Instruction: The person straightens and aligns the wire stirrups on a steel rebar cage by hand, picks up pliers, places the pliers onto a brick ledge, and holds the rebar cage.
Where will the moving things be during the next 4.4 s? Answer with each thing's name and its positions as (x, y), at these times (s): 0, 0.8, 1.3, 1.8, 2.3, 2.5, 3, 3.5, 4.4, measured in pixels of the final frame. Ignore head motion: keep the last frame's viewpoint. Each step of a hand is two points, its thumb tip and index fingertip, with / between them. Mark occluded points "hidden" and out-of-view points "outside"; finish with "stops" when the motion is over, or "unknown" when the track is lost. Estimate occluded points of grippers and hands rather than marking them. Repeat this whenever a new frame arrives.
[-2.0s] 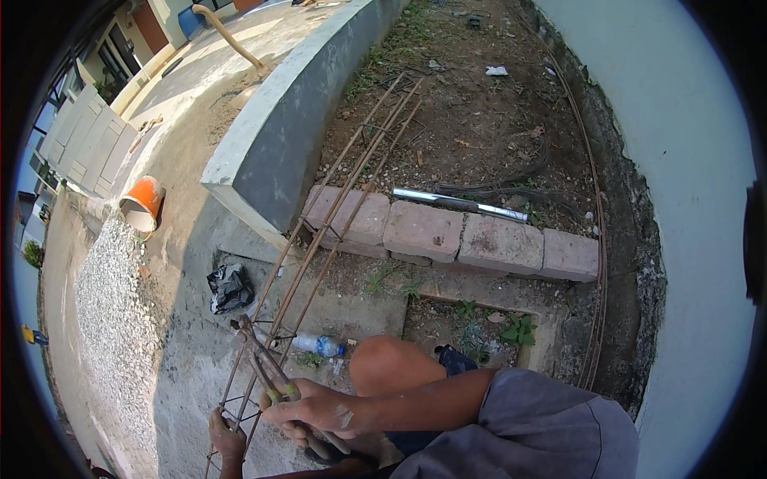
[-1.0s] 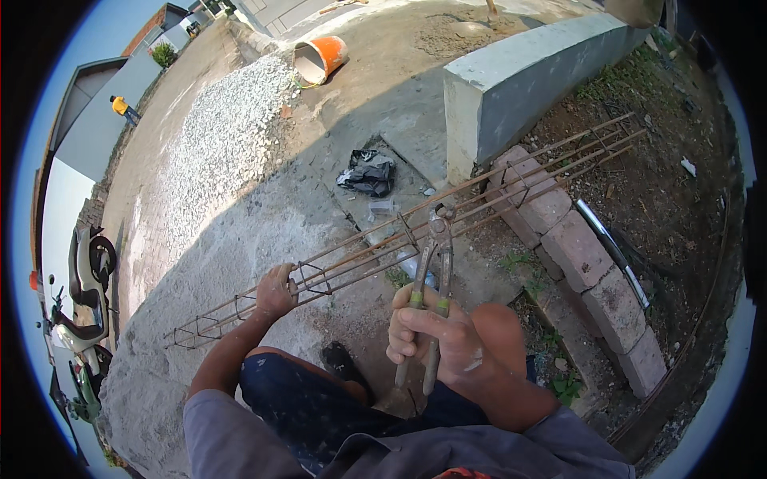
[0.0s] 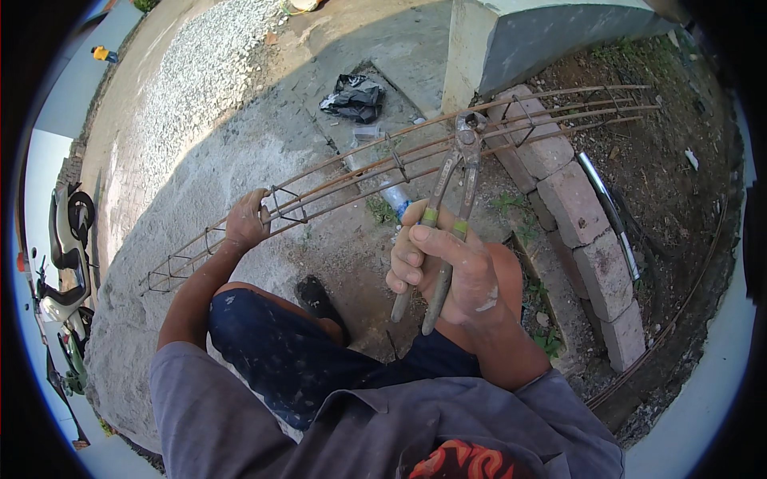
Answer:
metal pliers with green-banded handles: (448, 210) (446, 188) (565, 195) (598, 210) (589, 206) (590, 204) (596, 211) stops
long steel rebar cage: (372, 168) (375, 166) (377, 171) (393, 164) (398, 157) (398, 157) (395, 155) (400, 158) (403, 145)
left hand: (262, 209)/(264, 192) (259, 211)/(262, 196) (261, 213)/(263, 199) (265, 212)/(267, 196) (268, 211)/(268, 196) (268, 212)/(269, 196) (267, 213)/(268, 197) (310, 181)/(314, 145) (505, 140)/(507, 96)
right hand: (420, 227)/(407, 214) (423, 203)/(408, 195) (555, 188)/(545, 176) (584, 203)/(585, 191) (571, 236)/(586, 222) (574, 234)/(585, 227) (513, 320)/(504, 321) unknown

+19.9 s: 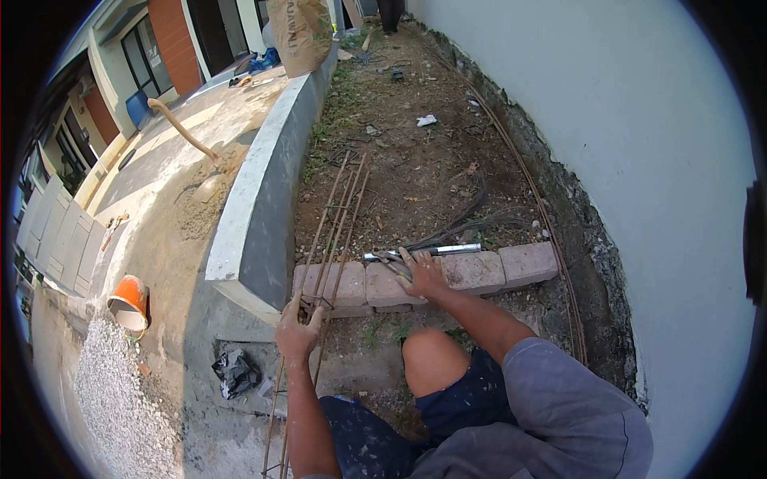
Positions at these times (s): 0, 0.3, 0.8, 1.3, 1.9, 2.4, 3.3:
long steel rebar cage: (288, 375) (284, 380) (285, 379) (282, 377) (281, 375) (283, 377) (288, 401)
right hand: (398, 280)/(403, 246) (393, 272)/(395, 237) (352, 292)/(327, 261) (327, 350)/(324, 298) (317, 322)/(309, 317) outside (332, 337)/(327, 329)

